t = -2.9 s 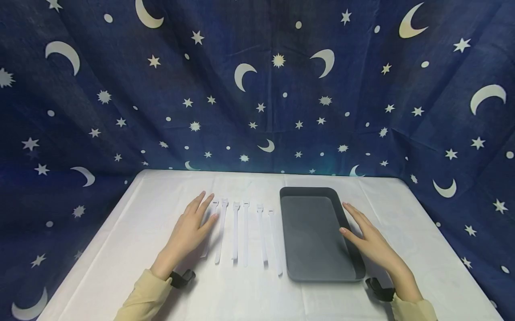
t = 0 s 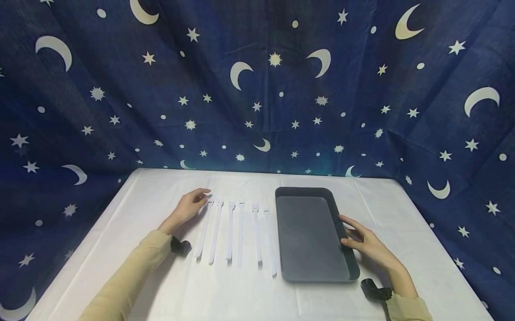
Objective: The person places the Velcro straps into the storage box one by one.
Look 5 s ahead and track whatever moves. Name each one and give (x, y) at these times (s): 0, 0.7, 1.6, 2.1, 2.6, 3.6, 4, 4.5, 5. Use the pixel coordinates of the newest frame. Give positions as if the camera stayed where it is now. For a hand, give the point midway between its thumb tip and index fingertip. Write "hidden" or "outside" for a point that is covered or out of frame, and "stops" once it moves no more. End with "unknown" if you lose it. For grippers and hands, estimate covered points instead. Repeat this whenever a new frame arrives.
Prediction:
white Velcro strap: (204, 231) (205, 230) (204, 230) (203, 229) (203, 231) (199, 232) (200, 232) (210, 233) (233, 235)
left hand: (208, 196) (210, 199) (208, 199) (207, 196) (204, 195) (200, 196) (202, 196) (212, 195) (237, 194)

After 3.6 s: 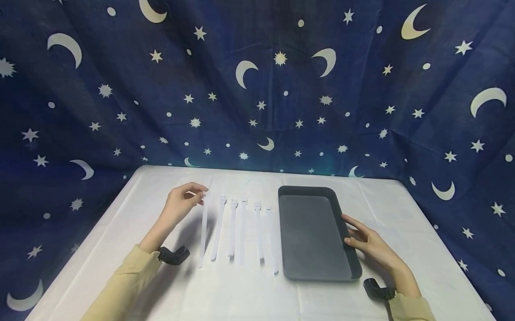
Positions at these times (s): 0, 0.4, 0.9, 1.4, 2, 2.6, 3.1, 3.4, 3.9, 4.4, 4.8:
white Velcro strap: (204, 228) (204, 228) (213, 229) (235, 231) (262, 229) (282, 225) (298, 223) (306, 224) (317, 227) (326, 229) (331, 232)
left hand: (204, 193) (206, 193) (216, 192) (240, 191) (265, 189) (283, 183) (299, 183) (306, 183) (316, 187) (323, 192) (327, 196)

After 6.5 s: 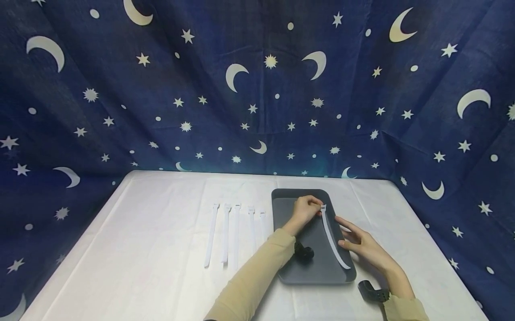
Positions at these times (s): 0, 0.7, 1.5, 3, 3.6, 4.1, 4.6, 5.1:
left hand: (324, 206) (324, 207) (323, 204) (310, 203) (294, 205) (281, 207) (267, 210) (252, 207)

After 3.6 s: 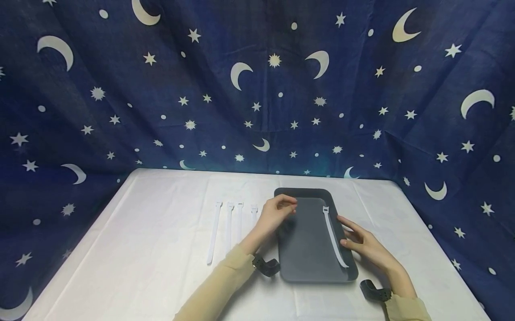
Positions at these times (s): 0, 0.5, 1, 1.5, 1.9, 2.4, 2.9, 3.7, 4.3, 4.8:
left hand: (297, 205) (285, 207) (270, 211) (255, 208) (241, 202) (227, 197) (218, 195) (212, 198) (215, 199) (216, 200)

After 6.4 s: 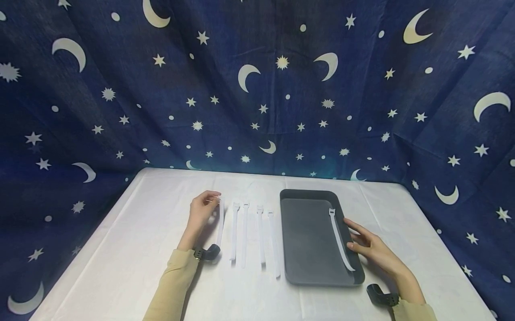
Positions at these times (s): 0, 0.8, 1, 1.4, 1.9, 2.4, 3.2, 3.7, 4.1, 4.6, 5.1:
white Velcro strap: (220, 228) (220, 226) (219, 226) (220, 226) (219, 225) (221, 225) (234, 226) (231, 226) (221, 223) (228, 230) (250, 241)
left hand: (219, 198) (219, 195) (220, 194) (220, 194) (219, 191) (220, 188) (235, 191) (232, 191) (214, 184) (223, 188) (247, 197)

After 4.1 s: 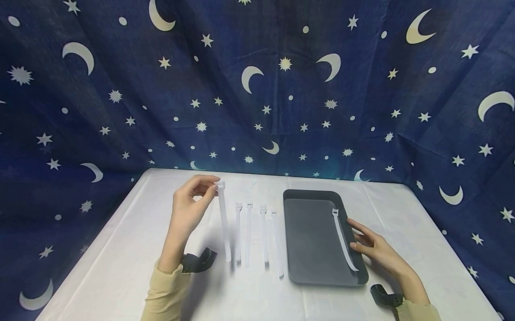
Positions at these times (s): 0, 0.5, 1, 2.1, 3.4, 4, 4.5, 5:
white Velcro strap: (224, 222) (232, 229) (253, 240) (289, 245) (321, 232) (330, 232) (332, 235) (332, 240)
left hand: (217, 184) (227, 187) (250, 196) (284, 201) (318, 191) (327, 192) (329, 198) (329, 203)

